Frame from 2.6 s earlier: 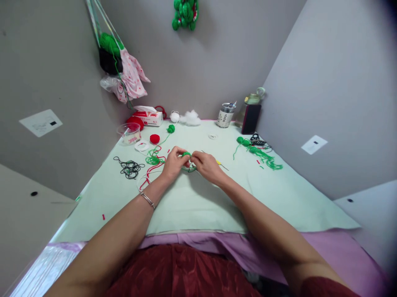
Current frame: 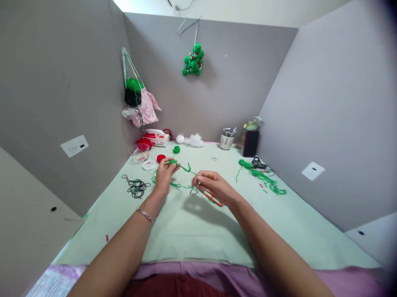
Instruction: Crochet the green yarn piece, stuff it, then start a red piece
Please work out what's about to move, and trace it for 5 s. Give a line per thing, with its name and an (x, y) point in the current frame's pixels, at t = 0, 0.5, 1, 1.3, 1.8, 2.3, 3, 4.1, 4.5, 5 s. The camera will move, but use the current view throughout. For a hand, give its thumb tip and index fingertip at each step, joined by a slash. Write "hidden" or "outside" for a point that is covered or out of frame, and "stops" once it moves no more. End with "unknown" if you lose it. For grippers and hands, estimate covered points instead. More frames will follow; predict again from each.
green crochet piece: (172, 163) (171, 163) (168, 164) (178, 169) (182, 190) (183, 200) (185, 205) (189, 208) (185, 205) (186, 206)
yellow crochet hook: (216, 181) (216, 181) (216, 181) (216, 181) (227, 170) (223, 189) (221, 196) (221, 199) (233, 198) (228, 201)
loose green yarn strand: (185, 183) (185, 199) (190, 207) (192, 212) stops
left hand: (176, 160)/(176, 159) (171, 159)/(172, 157) (168, 156)/(170, 155) (179, 166)/(179, 163) (181, 189)/(187, 185) (185, 194)/(188, 193) (188, 198)/(191, 199) (191, 201)/(196, 201) (188, 198)/(190, 199) (188, 199)/(190, 200)
right hand: (197, 177)/(196, 185) (257, 222)/(261, 234) unknown

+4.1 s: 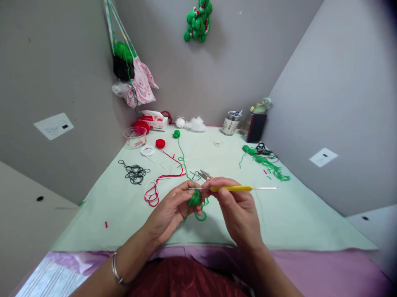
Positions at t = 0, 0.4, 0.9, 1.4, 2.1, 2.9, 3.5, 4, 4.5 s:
green crochet piece: (195, 198) (190, 194) (191, 195) (192, 196) (194, 198) (211, 190) (205, 189) (201, 189) (201, 193)
yellow crochet hook: (233, 189) (247, 187) (241, 190) (241, 194) (227, 203) (232, 197) (231, 196) (225, 196) (232, 200)
loose green yarn strand: (201, 211) (201, 211) (201, 211) (201, 211) (201, 211) (198, 200) (199, 204) (200, 207) (199, 212)
left hand: (197, 190)/(203, 190) (193, 186)/(195, 187) (193, 187)/(195, 189) (194, 188)/(196, 188) (200, 193)/(200, 185) (183, 191)/(186, 209) unknown
right hand: (220, 188)/(210, 186) (232, 184)/(223, 180) (225, 188)/(215, 186) (224, 191)/(213, 188) (207, 197)/(199, 194) (213, 189)/(209, 183) (210, 184)/(206, 180) (206, 182)/(203, 177) (211, 186)/(206, 181)

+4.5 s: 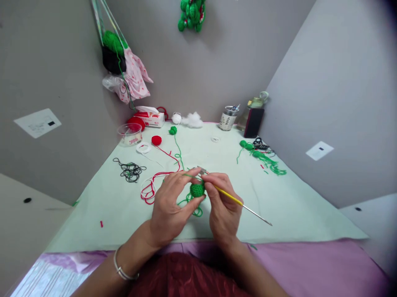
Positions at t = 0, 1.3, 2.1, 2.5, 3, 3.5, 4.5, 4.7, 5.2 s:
green crochet piece: (197, 190) (197, 197) (195, 198) (199, 196) (196, 201) (199, 201) (201, 205) (199, 204) (200, 211)
yellow crochet hook: (228, 196) (241, 188) (246, 216) (225, 243) (251, 200) (225, 237) (243, 204) (245, 198) (244, 195)
loose green yarn strand: (195, 209) (185, 194) (191, 185) (191, 185) (196, 187) (193, 192) (199, 190) (198, 190) (200, 193)
left hand: (201, 194)/(201, 178) (203, 205)/(201, 173) (202, 204)/(199, 175) (202, 202)/(196, 172) (202, 210)/(201, 175) (207, 208)/(201, 175) (204, 209)/(205, 180) (202, 210)/(203, 182) (204, 219)/(207, 187)
right hand: (207, 182)/(201, 178) (228, 188)/(219, 189) (218, 203)/(207, 199) (208, 208)/(199, 203) (228, 195)/(219, 194) (208, 203)/(202, 198) (218, 197)/(211, 196) (224, 195)/(216, 194) (226, 196)/(218, 198)

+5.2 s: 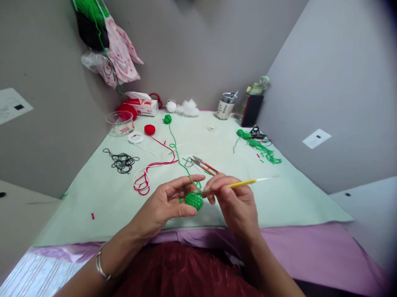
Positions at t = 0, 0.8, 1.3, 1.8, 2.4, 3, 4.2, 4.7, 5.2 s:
yellow crochet hook: (240, 184) (235, 175) (234, 227) (248, 194) (241, 207) (240, 211) (243, 192) (234, 197) (235, 180)
left hand: (197, 209)/(202, 177) (202, 211)/(206, 180) (201, 199)/(199, 175) (201, 204)/(199, 171) (198, 200)/(195, 179) (196, 202)/(197, 172) (193, 200)/(195, 173) (204, 212)/(201, 176) (201, 209)/(201, 177)
right hand: (221, 185)/(212, 187) (221, 179)/(211, 186) (204, 203)/(195, 197) (221, 191)/(210, 192) (211, 199)/(200, 194) (211, 198)/(202, 195) (221, 187)/(213, 186) (210, 193)/(202, 192) (218, 184)/(208, 188)

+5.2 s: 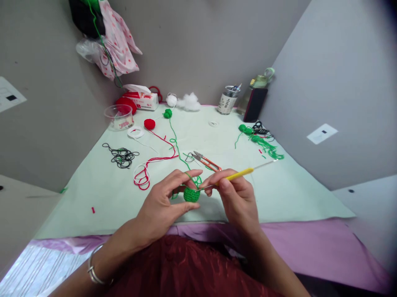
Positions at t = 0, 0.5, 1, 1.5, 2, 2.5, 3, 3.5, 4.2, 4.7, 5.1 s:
yellow crochet hook: (238, 175) (219, 227) (244, 192) (222, 216) (239, 201) (237, 183) (239, 176) (238, 192) (248, 197) (240, 184) (236, 177)
left hand: (202, 204)/(203, 172) (199, 193)/(198, 168) (195, 202)/(195, 168) (200, 203)/(196, 167) (203, 208)/(201, 171) (204, 206)/(194, 164) (198, 207)/(202, 170) (197, 205)/(202, 173) (197, 205)/(195, 166) (192, 202)/(204, 177) (187, 197)/(204, 178)
right hand: (220, 179)/(209, 183) (204, 200)/(194, 192) (220, 187)/(213, 185) (204, 194)/(197, 186) (208, 192)/(201, 189) (218, 184)/(211, 185) (224, 181)/(213, 186) (214, 196)/(202, 196) (220, 192)/(211, 188) (224, 186)/(215, 188) (226, 179)/(218, 185)

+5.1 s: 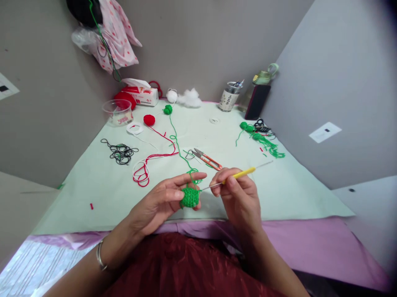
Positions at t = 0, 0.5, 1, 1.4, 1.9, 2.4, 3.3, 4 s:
yellow crochet hook: (239, 175) (239, 185) (238, 176) (234, 201) (229, 230) (244, 179) (238, 196) (238, 182)
left hand: (187, 194)/(205, 176) (204, 209)/(199, 168) (200, 207)/(201, 170) (194, 200)/(199, 171) (195, 192)/(197, 169) (191, 200)/(199, 174) (204, 213)/(202, 172) (201, 210)/(205, 177)
right hand: (228, 177)/(220, 182) (217, 185)/(208, 186) (221, 181)/(212, 187) (209, 197)/(197, 196) (206, 200)/(197, 194) (227, 181)/(220, 183) (212, 192)/(203, 191) (220, 188)/(210, 194)

